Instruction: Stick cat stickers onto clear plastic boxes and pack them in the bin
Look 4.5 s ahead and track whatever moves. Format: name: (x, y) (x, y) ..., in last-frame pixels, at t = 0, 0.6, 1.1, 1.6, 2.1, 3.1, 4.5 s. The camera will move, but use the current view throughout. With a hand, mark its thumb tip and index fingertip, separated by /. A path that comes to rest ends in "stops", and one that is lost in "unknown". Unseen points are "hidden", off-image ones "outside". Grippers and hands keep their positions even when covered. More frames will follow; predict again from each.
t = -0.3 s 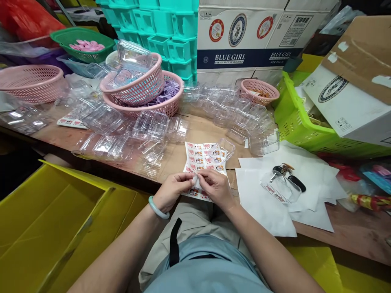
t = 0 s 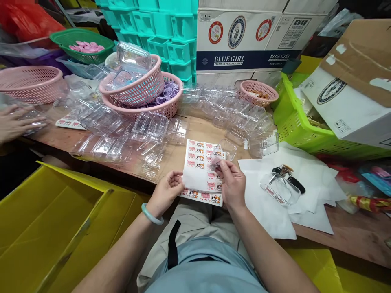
clear plastic box: (228, 151) (228, 151) (228, 150) (211, 171) (209, 173) (216, 175) (266, 180)
cat sticker sheet: (203, 166) (203, 164) (203, 164) (203, 164) (203, 164) (203, 164) (205, 181)
cat sticker: (216, 162) (215, 171) (239, 140) (224, 162) (217, 171) (220, 175) (261, 182)
left hand: (187, 183)/(184, 175) (209, 174)/(211, 172) (201, 156)/(213, 159) (202, 164)/(204, 158) (203, 167)/(206, 159) (214, 177)/(210, 162) (202, 177)/(206, 174)
right hand: (221, 163)/(218, 161) (221, 169)/(219, 167) (234, 146)/(239, 138) (230, 162)/(229, 164) (217, 169)/(219, 173) (220, 175)/(238, 154) (201, 175)/(198, 168)

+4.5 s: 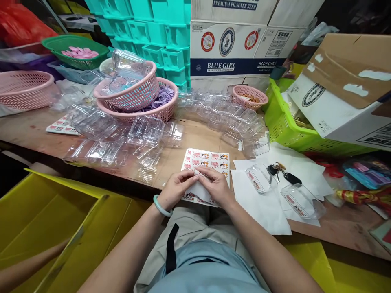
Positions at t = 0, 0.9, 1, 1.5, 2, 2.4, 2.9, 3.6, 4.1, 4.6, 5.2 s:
clear plastic box: hidden hidden hidden (254, 129) (245, 130) (223, 132) (216, 131) (221, 167) (215, 178) (215, 177) (201, 166)
cat sticker sheet: (202, 181) (184, 167) stops
cat sticker: hidden (215, 173) (224, 169) hidden hidden hidden hidden (247, 157) (223, 176) (225, 175) (236, 148)
left hand: (199, 178)/(202, 174) (214, 166)/(218, 167) (225, 168)/(228, 169) (237, 169)/(237, 169) (234, 151)/(247, 133) (217, 146)/(216, 135) (193, 135)/(191, 133) (206, 171)/(204, 157) (207, 175)/(207, 164) (212, 179)/(210, 172) (204, 159)/(200, 153)
right hand: (198, 175)/(195, 169) (210, 181)/(220, 158) (227, 174)/(229, 167) (246, 134)/(275, 108) (234, 139)/(269, 115) (225, 149)/(232, 125) (207, 153)/(221, 120) (235, 170)/(246, 157) (224, 175)/(224, 180) (228, 175)/(229, 179) (231, 148)/(230, 148)

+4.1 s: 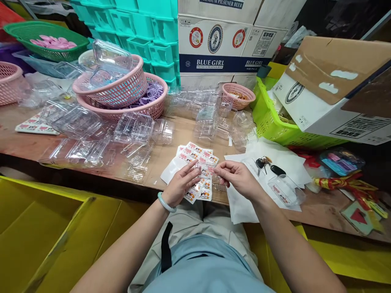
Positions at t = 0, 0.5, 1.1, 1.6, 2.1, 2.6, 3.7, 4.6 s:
clear plastic box: (206, 173) (205, 171) (192, 161) (200, 165) (202, 175) (201, 176) (203, 175) (252, 178)
cat sticker: (214, 170) (214, 168) (225, 143) (208, 159) (209, 171) (207, 177) (207, 177) (251, 183)
left hand: (198, 170)/(199, 160) (203, 173)/(201, 166) (195, 155)/(191, 149) (197, 162)/(195, 157) (200, 181)/(203, 165) (200, 183)/(203, 167) (207, 178)/(203, 170) (174, 163)/(162, 150)
right hand: (214, 169)/(215, 174) (218, 168)/(219, 173) (220, 143)/(220, 143) (212, 158)/(211, 158) (212, 169)/(215, 178) (208, 173)/(213, 184) (215, 178)/(215, 176) (245, 183)/(256, 170)

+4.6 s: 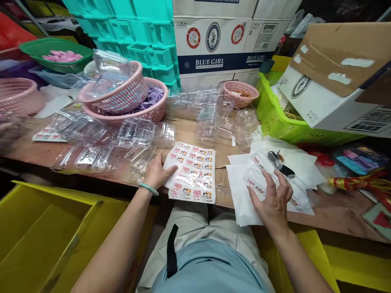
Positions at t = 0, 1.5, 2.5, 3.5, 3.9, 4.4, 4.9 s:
clear plastic box: hidden hidden (215, 166) (199, 172) (200, 175) (200, 175) (210, 174)
cat sticker: hidden (201, 163) hidden (209, 166) (202, 173) (201, 173) (212, 177)
left hand: (175, 166)/(163, 153) (198, 162)/(204, 161) (215, 157)/(213, 151) (190, 166)/(190, 160) (189, 167)/(191, 161) (190, 168)/(191, 161) (202, 176)/(198, 163)
right hand: (249, 186)/(260, 171) (202, 175)/(205, 155) (226, 179)/(224, 139) (214, 166)/(214, 167) (202, 170)/(205, 175) (200, 170)/(205, 176) (208, 180)/(221, 155)

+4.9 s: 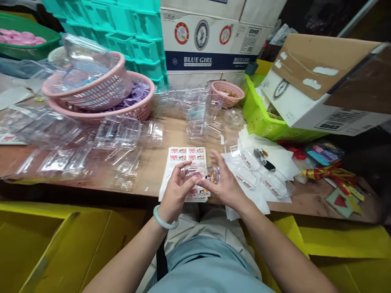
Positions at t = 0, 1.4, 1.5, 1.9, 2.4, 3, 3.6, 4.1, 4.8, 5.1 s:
clear plastic box: (202, 174) (279, 163) stops
clear plastic box: (233, 149) (233, 149) (233, 149) (233, 149) (233, 149) (242, 150) (203, 169) (192, 176) (190, 175) (190, 173)
cat sticker sheet: (183, 172) (192, 188) (193, 187) (193, 187) (185, 171) stops
cat sticker: (205, 177) (275, 164) stops
cat sticker: hidden hidden hidden hidden (198, 153) (204, 157) (211, 161) (196, 172) stops
left hand: (196, 177)/(190, 163) (183, 166)/(187, 168) (184, 167)/(188, 169) (187, 171)/(188, 166) (194, 166)/(194, 158) (208, 162)/(210, 160) (189, 170)/(193, 161) (183, 167)/(190, 164) (183, 167)/(190, 164) (193, 175)/(191, 164)
right hand: (202, 180)/(212, 154) (182, 168)/(177, 162) (182, 168)/(178, 162) (186, 162)/(182, 160) (202, 160)/(196, 150) (242, 148)/(251, 137) (210, 169)/(212, 158) (196, 172)/(198, 176) stops

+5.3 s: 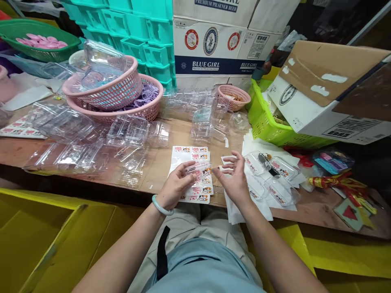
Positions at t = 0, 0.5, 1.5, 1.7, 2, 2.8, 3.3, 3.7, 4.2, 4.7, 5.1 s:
clear plastic box: (199, 170) (293, 154) (286, 148) stops
clear plastic box: hidden hidden (237, 120) (237, 120) (237, 120) (237, 120) (237, 120) (237, 120) (241, 121) (216, 155) (194, 172)
cat sticker sheet: (189, 171) (189, 171) (184, 171) (183, 171) (184, 169) (194, 191) (193, 170) stops
cat sticker: hidden hidden hidden hidden hidden hidden (197, 148) (227, 140) (224, 142) (220, 144) (199, 169)
left hand: (199, 173)/(196, 162) (190, 159)/(185, 152) (180, 153)/(175, 142) (180, 150)/(178, 145) (185, 151)/(183, 152) (188, 168)/(192, 160) (189, 157)/(195, 155) (205, 157)/(206, 154) (206, 155)/(210, 156) (188, 162)/(189, 154) (187, 169)/(190, 162)
right hand: (211, 170)/(225, 154) (284, 156)/(297, 149) (184, 161)/(183, 147) (183, 163)/(181, 146) (185, 159)/(184, 144) (189, 157)/(183, 155) (200, 163)/(195, 155) (224, 142)/(222, 143) (244, 130)/(249, 115) (215, 163)/(222, 148) (198, 166)/(200, 170)

